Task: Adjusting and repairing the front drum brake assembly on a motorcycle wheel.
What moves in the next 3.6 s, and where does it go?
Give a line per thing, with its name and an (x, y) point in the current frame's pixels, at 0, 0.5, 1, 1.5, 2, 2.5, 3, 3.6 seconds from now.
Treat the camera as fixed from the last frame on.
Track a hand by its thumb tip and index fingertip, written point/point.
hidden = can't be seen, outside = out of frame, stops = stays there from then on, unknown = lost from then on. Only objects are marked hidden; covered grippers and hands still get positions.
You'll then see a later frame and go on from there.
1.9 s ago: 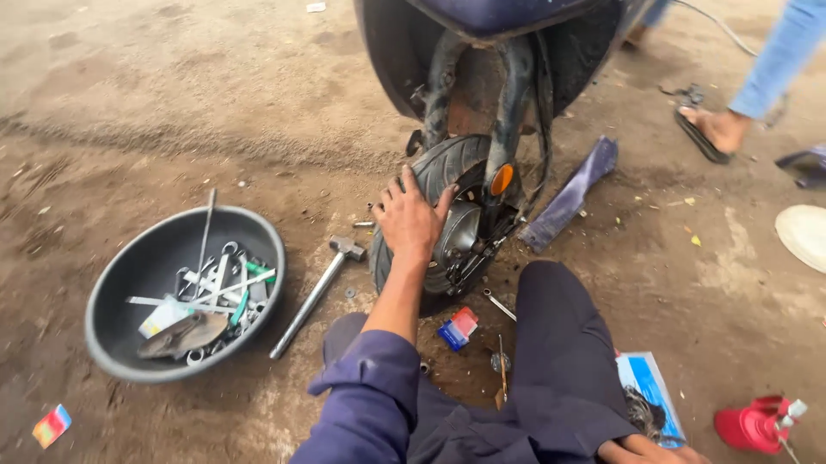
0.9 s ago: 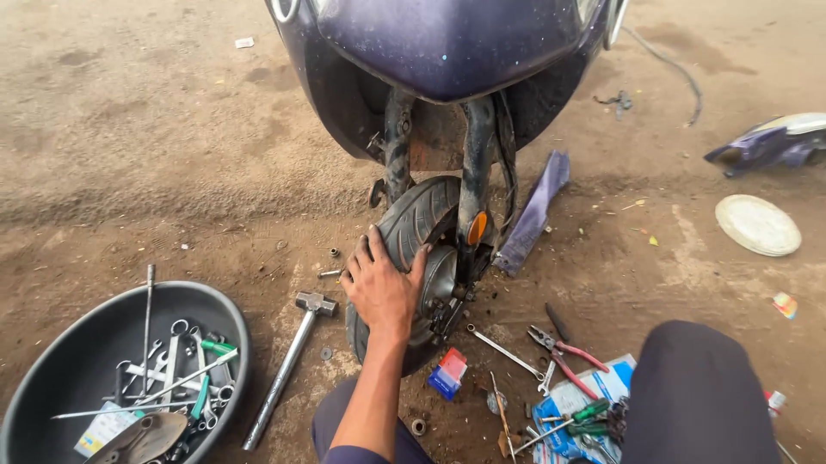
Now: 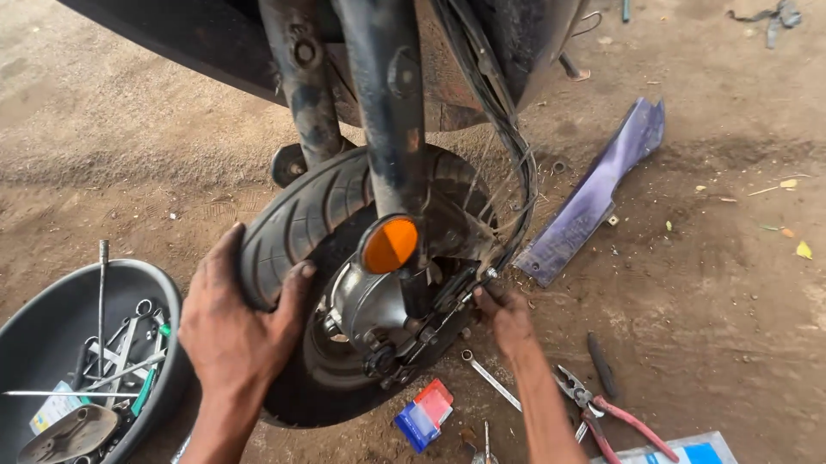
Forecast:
scooter front wheel with black tire: (368, 290) (367, 278) (366, 271) (373, 295) (354, 309) (358, 304) (355, 307) (354, 279)
black brake cable: (527, 206) (536, 201) (549, 219) (549, 219) (523, 234) (522, 229) (522, 229) (544, 219)
left hand: (306, 267)/(229, 228) (304, 266)/(241, 228) (321, 266)/(271, 239) (308, 287)/(247, 246) (297, 308)/(221, 262) (305, 303)/(229, 258) (305, 309)/(226, 266) (472, 338)/(452, 318)
right hand: (476, 294)/(471, 299) (471, 306)/(460, 313) (412, 384)/(409, 370) (409, 405)/(404, 383) (481, 294)/(474, 290) (441, 343)/(436, 344) (482, 306)/(472, 305) (491, 277)/(484, 276)

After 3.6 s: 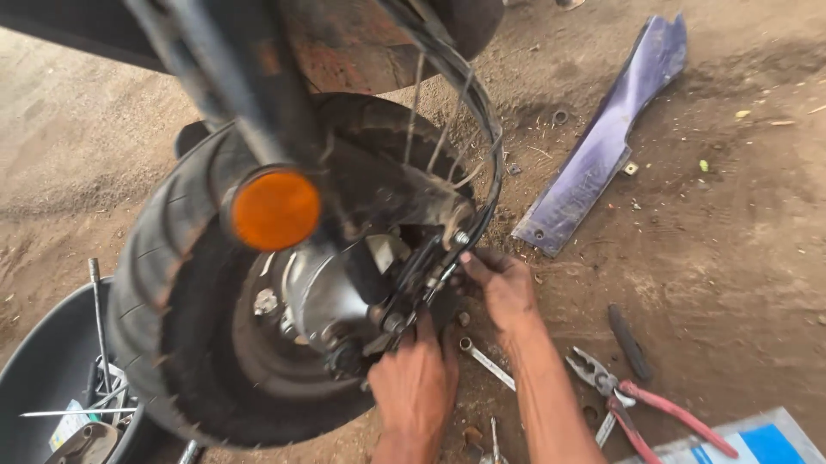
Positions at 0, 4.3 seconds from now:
scooter front wheel with black tire: (290, 277) (299, 409)
left hand: (442, 333)/(418, 311) (165, 370)/(148, 345)

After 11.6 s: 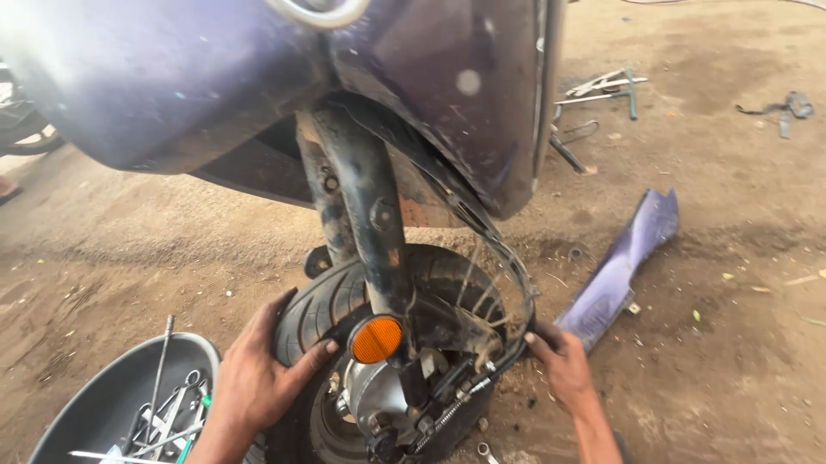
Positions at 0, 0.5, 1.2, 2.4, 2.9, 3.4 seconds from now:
scooter front wheel with black tire: (385, 367) (371, 373) (351, 384) (356, 378) (359, 376) (365, 369)
black brake cable: (527, 296) (526, 281) (527, 272) (542, 271) (543, 279) (544, 283)
left hand: (331, 344)/(282, 290) (328, 353)/(277, 298) stops
right hand: (528, 337)/(521, 325) (536, 315)/(535, 305) (536, 324)/(530, 314) (533, 334)/(530, 328) (498, 381)/(495, 375) (491, 383)/(488, 386)

